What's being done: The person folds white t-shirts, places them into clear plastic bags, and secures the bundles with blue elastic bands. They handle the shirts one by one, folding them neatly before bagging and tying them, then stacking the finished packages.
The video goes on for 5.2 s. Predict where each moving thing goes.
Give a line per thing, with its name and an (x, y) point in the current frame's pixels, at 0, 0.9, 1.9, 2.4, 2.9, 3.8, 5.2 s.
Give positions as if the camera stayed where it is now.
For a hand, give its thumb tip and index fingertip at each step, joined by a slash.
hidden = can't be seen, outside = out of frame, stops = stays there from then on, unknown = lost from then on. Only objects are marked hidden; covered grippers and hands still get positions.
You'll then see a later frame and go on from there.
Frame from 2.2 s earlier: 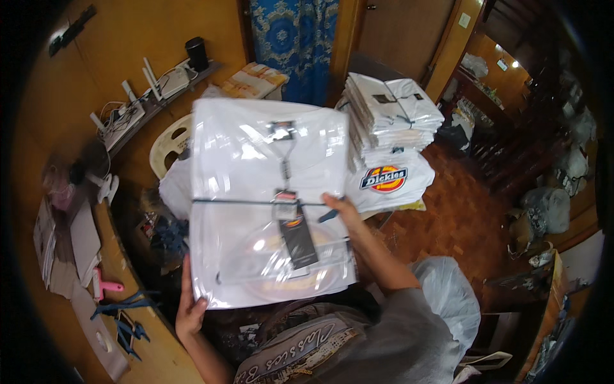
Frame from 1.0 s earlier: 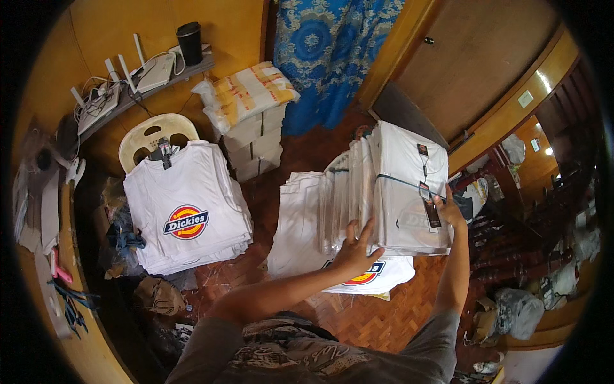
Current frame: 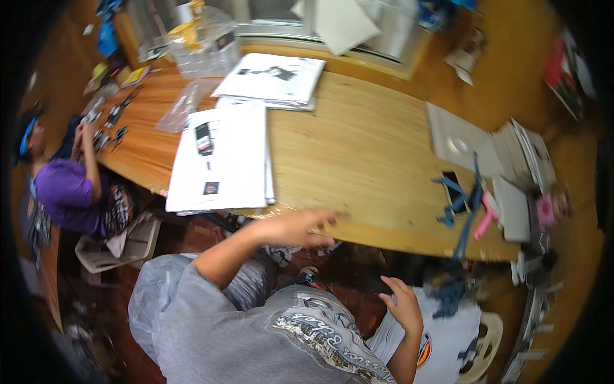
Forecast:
bagged white t-shirt: (223, 158) (304, 169) (427, 116) (424, 120) stops
bagged white t-shirt: hidden (222, 162) (240, 165) (302, 188) (330, 191) hidden hidden
bagged white t-shirt: hidden hidden (185, 182) (217, 161) (222, 169) (333, 158) (330, 219)
bagged white t-shirt: (272, 79) (272, 79) (272, 79) (272, 79) (272, 79) (272, 79) (370, 123)
left hand: (330, 241)/(344, 214) (193, 191)/(174, 188) (217, 201)/(198, 182) (227, 192)/(215, 184) (186, 168)/(179, 165) (295, 22)/(305, 14) (288, 87)/(278, 80)
right hand: (382, 295)/(386, 279) (362, 185)/(359, 174) (447, 148)/(460, 140) (347, 182)/(347, 155) (377, 189)/(379, 167) (380, 176)/(379, 166) (410, 131)/(415, 113)

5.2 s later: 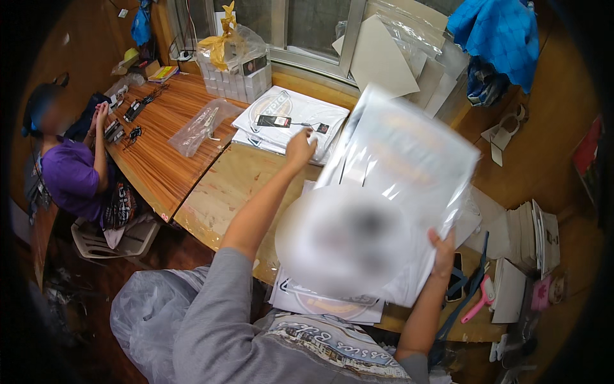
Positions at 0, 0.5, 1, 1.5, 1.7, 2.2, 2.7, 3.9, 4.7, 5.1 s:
bagged white t-shirt: (393, 192) (346, 251) hidden hidden hidden hidden hidden hidden hidden hidden
bagged white t-shirt: (291, 120) (316, 116) (349, 256) (348, 260) (348, 260) (348, 260) hidden hidden hidden hidden
bagged white t-shirt: hidden (289, 131) (289, 131) (306, 102) (357, 133) (326, 219) (351, 261) (383, 228) (358, 262) (358, 262)
left hand: (318, 141)/(310, 129) (322, 123)/(317, 118) (294, 160)/(292, 157) (307, 102)/(301, 97) (289, 124)/(293, 117) (274, 198)/(288, 181) (402, 234)/(425, 224) (319, 244)/(314, 221) (316, 231)/(304, 206) (394, 270)/(416, 242)
right hand: (429, 230)/(441, 207) (392, 258)/(402, 243) (386, 264)/(401, 237) (394, 260)/(408, 245) (417, 256)/(404, 248) (425, 258)/(405, 248) (424, 257)/(400, 248) (401, 283)/(413, 264) (447, 280)/(450, 289) (434, 279)/(438, 276)

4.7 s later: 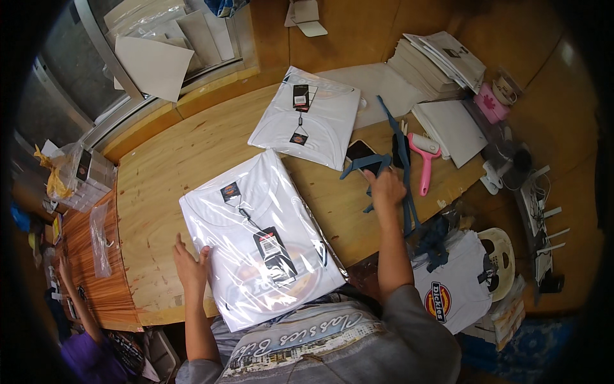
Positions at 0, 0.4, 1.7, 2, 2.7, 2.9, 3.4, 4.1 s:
blue elastic band: (369, 171) (340, 184) (225, 173) (185, 251) (322, 204) (315, 203) (245, 236) (254, 238)
left hand: (208, 247)/(183, 237) (275, 230)/(264, 193) (180, 196)/(183, 199) (196, 235)/(200, 239) (182, 275)/(178, 264) (152, 288)/(146, 285) (308, 206)/(321, 203) (316, 226)/(321, 219)
right hand: (365, 174)/(378, 178) (333, 197)/(334, 191) (283, 151)/(280, 157) (292, 174)/(289, 179) (352, 191)/(353, 195) (338, 191)/(338, 196) (309, 213)/(309, 208) (324, 215)/(315, 205)

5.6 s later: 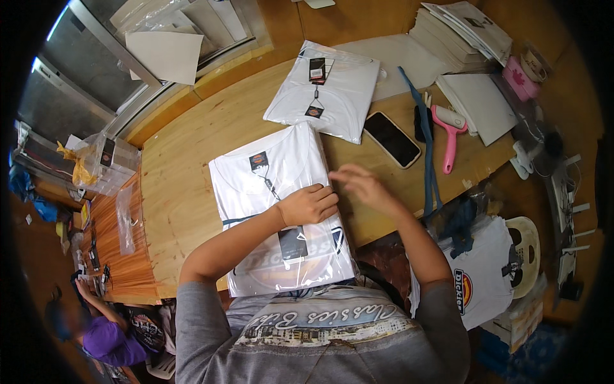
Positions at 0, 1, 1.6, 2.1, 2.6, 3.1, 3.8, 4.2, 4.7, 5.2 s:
blue elastic band: (245, 220) (266, 210) (260, 211) (248, 210) (261, 205) (259, 204) (245, 207) (245, 206) (259, 198) (258, 199)
left hand: (324, 211)/(328, 207) (323, 190)/(324, 187) (309, 185)/(307, 190) (360, 179)/(361, 167) (328, 187)/(325, 183) (332, 183)/(328, 182) (332, 190)/(327, 188) (327, 193)/(328, 189) stops
right hand: (351, 183)/(344, 176) (358, 177)/(355, 178) (356, 157)/(357, 173) (332, 190)/(333, 182) (327, 192)/(334, 194) (353, 173)/(350, 186) (350, 191)/(349, 190) (343, 189)/(338, 186) (335, 181)/(328, 175) (334, 182)/(329, 175)

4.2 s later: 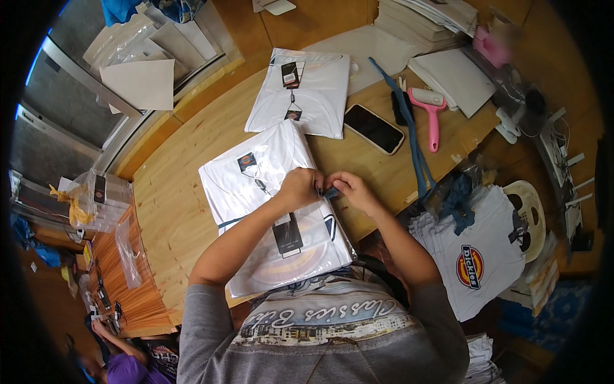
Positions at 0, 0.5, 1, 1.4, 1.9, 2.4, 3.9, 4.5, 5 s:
bagged white t-shirt: (274, 207) (274, 207) (274, 207) (274, 207) (274, 207) (267, 204) (388, 259) hidden hidden
blue elastic band: (240, 220) (252, 210) (251, 211) (251, 212) (250, 211) (275, 203) (351, 244) hidden hidden
left hand: (318, 193)/(317, 189) (322, 195)/(322, 190) (319, 196)/(319, 191) (317, 193)/(317, 189) (314, 191)/(315, 186) (229, 205)/(214, 200) (313, 236)/(293, 198) (523, 366)/(526, 349) (484, 378)/(481, 371)
right hand: (333, 186)/(328, 185) (323, 180)/(316, 175) (323, 180)/(316, 175) (322, 178)/(317, 175) (320, 177)/(323, 173) (310, 171)/(311, 177) (410, 302)/(434, 265) unknown

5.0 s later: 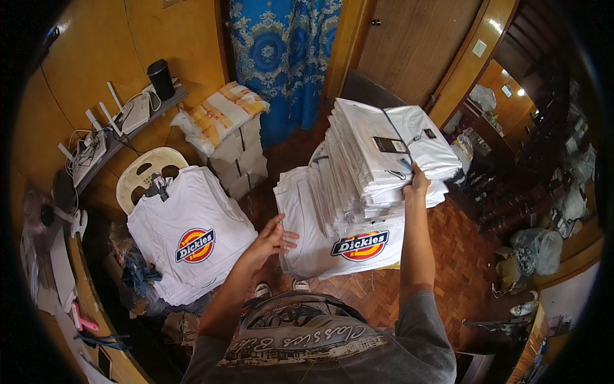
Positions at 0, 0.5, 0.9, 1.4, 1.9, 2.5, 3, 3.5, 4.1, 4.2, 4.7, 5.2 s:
bagged white t-shirt: (398, 142) (382, 145) stops
blue elastic band: (399, 139) (346, 116) (346, 116) hidden hidden hidden hidden hidden hidden hidden hidden hidden
long blue elastic band: (101, 341) (101, 341) (101, 341) (101, 341) (101, 341) (101, 341) (101, 341) (101, 341) (101, 341) (87, 335) (78, 322) (85, 326)
black smartphone: (105, 363) (105, 363) (105, 363) (105, 363) (105, 363) (105, 363) (105, 363) (105, 363) (102, 363) (102, 363) (84, 339) (80, 336)
roll of clear tape: hidden hidden hidden hidden hidden hidden (95, 368) (95, 368) (95, 368) (96, 369) (69, 316) (69, 316)
left hand: (278, 224)/(284, 217) (270, 242)/(268, 232) (269, 251)/(265, 241) (244, 308)/(239, 305) outside unknown
right hand: (416, 161)/(421, 164) (431, 173)/(435, 163) (376, 138)/(382, 127) (380, 121)/(386, 109) (186, 244)/(181, 239) (154, 314)/(151, 310) (129, 342)/(127, 342) (140, 325)/(138, 325) (118, 357)/(105, 350) (117, 356)/(104, 348) (97, 335)/(91, 325) (237, 253)/(236, 250)

